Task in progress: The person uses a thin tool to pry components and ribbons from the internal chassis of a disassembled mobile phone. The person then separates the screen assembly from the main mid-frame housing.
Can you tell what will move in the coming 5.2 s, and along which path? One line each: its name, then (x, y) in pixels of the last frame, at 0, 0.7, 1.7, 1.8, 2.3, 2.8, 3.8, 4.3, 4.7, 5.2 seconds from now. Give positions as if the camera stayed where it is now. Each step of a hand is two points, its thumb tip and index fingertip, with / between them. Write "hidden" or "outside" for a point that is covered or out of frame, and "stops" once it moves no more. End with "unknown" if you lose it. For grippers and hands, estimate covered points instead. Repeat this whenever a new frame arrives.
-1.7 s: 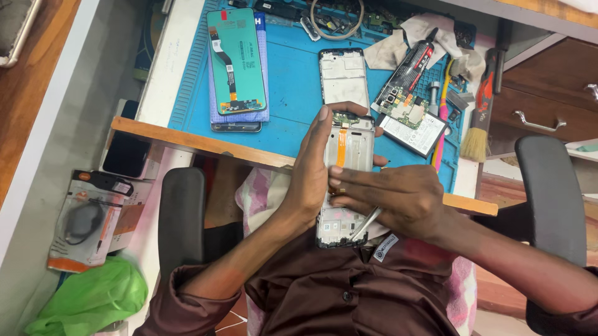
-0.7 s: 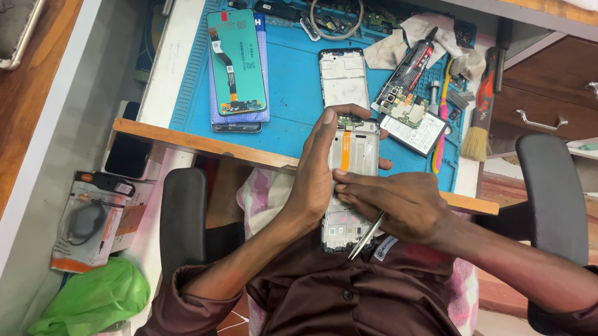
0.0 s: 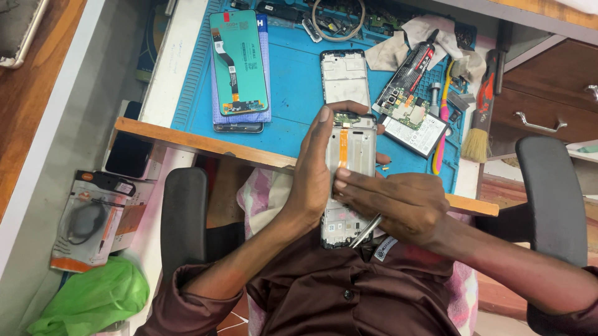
metal tweezers: (369, 229) (366, 229) (387, 221) (385, 218) (371, 219) (372, 226) (374, 211) (366, 223) (373, 220) (376, 209)
orange flex ribbon cable: (343, 159) (342, 156) (346, 157) (346, 155) (343, 151) (346, 153) (348, 171) (348, 150) (350, 148) (362, 164)
right hand: (347, 200)/(343, 185) (343, 194)/(347, 177) (352, 184)/(354, 170) (351, 185)/(352, 172) (346, 189)/(348, 174) (350, 189)/(354, 174) (346, 191)/(353, 167) (349, 185)/(357, 179) (349, 183)/(358, 171) (349, 177)/(354, 163)

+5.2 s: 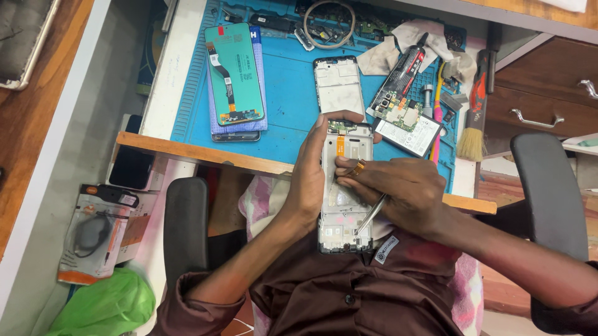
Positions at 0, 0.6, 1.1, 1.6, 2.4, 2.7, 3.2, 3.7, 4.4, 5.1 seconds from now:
silver phone mid-frame chassis: (348, 187) (339, 164) (337, 167) (339, 168) (339, 168) (340, 170) (343, 173) stops
metal tweezers: (373, 214) (357, 192) (357, 194) (364, 198) (364, 194) (362, 196) (360, 205) (364, 205) (370, 195) (362, 208)
orange flex ribbon cable: (356, 170) (339, 147) (336, 150) (345, 152) (338, 145) (345, 148) (349, 161) (356, 157) (350, 147) (358, 158)
left hand: (316, 117)/(355, 121) (297, 101)/(359, 105) (297, 112)/(357, 121) (301, 112)/(361, 127) (303, 111)/(357, 119) (304, 112)/(361, 127) (307, 113)/(372, 139) (308, 115)/(367, 130) (306, 115)/(355, 124) (310, 126)/(346, 122)
right hand: (345, 183)/(348, 169) (336, 170)/(336, 151) (335, 170)/(335, 159) (337, 168)/(338, 154) (335, 173)/(336, 151) (337, 168)/(336, 152) (342, 174)/(340, 159) (341, 172)/(341, 151) (340, 177)/(342, 156) (347, 171)/(344, 156)

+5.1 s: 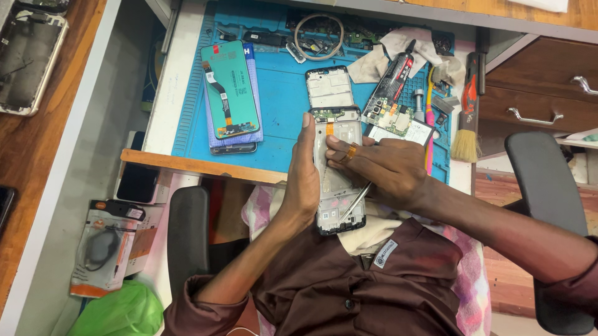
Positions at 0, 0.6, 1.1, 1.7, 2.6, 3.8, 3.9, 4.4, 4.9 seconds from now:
metal tweezers: (356, 203) (364, 202) (379, 187) (360, 197) (365, 195) (365, 197) (367, 194) (373, 192) (370, 186)
orange flex ribbon cable: (349, 154) (353, 152) (352, 145) (356, 151) (359, 146) (357, 145) (358, 143) (360, 137) (345, 135)
left hand: (302, 127)/(338, 122) (318, 161)/(307, 118) (327, 154)/(314, 116) (317, 146)/(315, 117) (323, 146)/(326, 112) (327, 154)/(318, 118) (328, 154)/(318, 118) (327, 154)/(325, 120) (320, 155)/(313, 119)
right hand: (340, 168)/(336, 153) (340, 164)/(337, 153) (342, 162)/(341, 152) (344, 163)/(340, 150) (345, 164)/(341, 145) (353, 162)/(341, 150) (354, 164)/(344, 152) (352, 158)/(357, 151) (341, 159)/(348, 142)

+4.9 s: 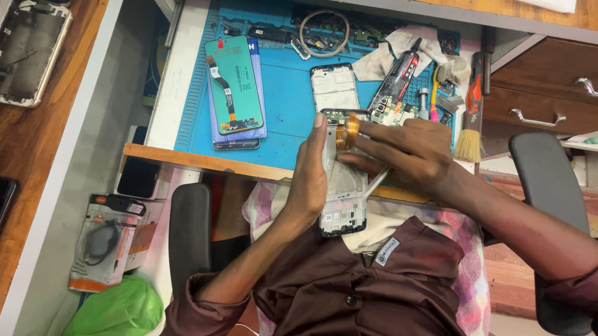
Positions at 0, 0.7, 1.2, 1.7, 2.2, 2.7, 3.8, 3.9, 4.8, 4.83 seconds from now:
metal tweezers: (376, 183) (369, 186) (367, 183) (374, 181) (380, 176) (384, 175) (390, 169) (389, 172) (380, 181) (379, 181)
orange flex ribbon cable: (351, 131) (373, 133) (363, 128) (361, 126) (361, 125) (364, 124) (365, 122) (370, 121) (367, 125) (366, 125)
left hand: (325, 151)/(319, 114) (335, 156)/(324, 116) (328, 155)/(318, 118) (326, 154)/(319, 117) (325, 143)/(324, 115) (319, 128)/(357, 132) (319, 125)/(362, 141) (328, 140)/(325, 111) (323, 129)/(348, 135) (327, 131)/(347, 128)
right hand: (346, 155)/(354, 138) (356, 151)/(353, 138) (351, 153)/(346, 129) (350, 147)/(345, 129) (350, 151)/(345, 130) (353, 149)/(360, 142) (354, 145)/(361, 139) (354, 146)/(356, 138) stops

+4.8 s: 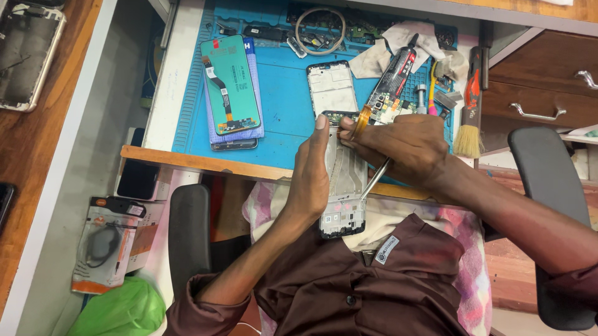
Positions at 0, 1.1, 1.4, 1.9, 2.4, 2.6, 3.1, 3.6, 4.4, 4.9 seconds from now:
silver phone mid-frame chassis: (344, 175) (342, 170) (343, 171) (344, 175) (342, 174) (342, 174) (342, 172) (337, 169) (325, 161) (332, 166)
metal tweezers: (376, 178) (379, 163) (375, 165) (370, 165) (364, 166) (365, 167) (365, 170) (398, 168) (404, 132) (402, 102)
orange flex ribbon cable: (362, 122) (363, 111) (366, 115) (371, 124) (368, 126) (366, 123) (364, 124) (364, 135) (371, 148) (376, 157)
left hand: (322, 129)/(342, 126) (321, 126)/(358, 135) (324, 127)/(351, 134) (327, 128)/(352, 120) (329, 128)/(351, 118) (327, 127)/(350, 117) (325, 126)/(350, 127) (314, 125)/(352, 127) (284, 109)/(347, 116) (294, 106)/(352, 89)
right hand: (351, 143)/(351, 133) (351, 139)/(380, 106) (357, 135)/(374, 105) (368, 130)/(375, 103) (352, 136)/(366, 101) (356, 139)/(368, 92) (357, 139)/(350, 95) (365, 152)/(346, 118) (406, 148)/(374, 118) (400, 106)/(393, 93)

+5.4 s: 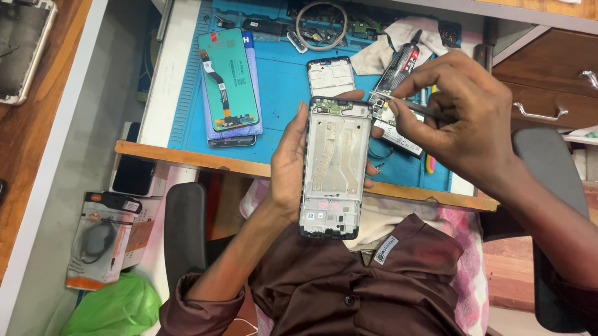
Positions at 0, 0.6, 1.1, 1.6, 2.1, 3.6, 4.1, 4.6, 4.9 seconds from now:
metal tweezers: (411, 106) (406, 111) (398, 117) (398, 118) (398, 124) (393, 125) (390, 124) (398, 129) (386, 133)
left hand: (296, 103)/(359, 94) (296, 104)/(357, 94) (302, 108)/(359, 98) (303, 106)/(360, 98) (308, 107)/(364, 102) (308, 107)/(362, 104) (309, 106)/(361, 101) (316, 113)/(366, 105) (297, 106)/(345, 93)
right hand: (394, 102)/(409, 95) (390, 111)/(406, 103) (382, 120)/(395, 107) (386, 122)/(394, 108) (380, 127)/(386, 111) (374, 123)/(382, 113) (376, 123)/(377, 111) (380, 126)/(389, 116) (378, 132)/(384, 126)

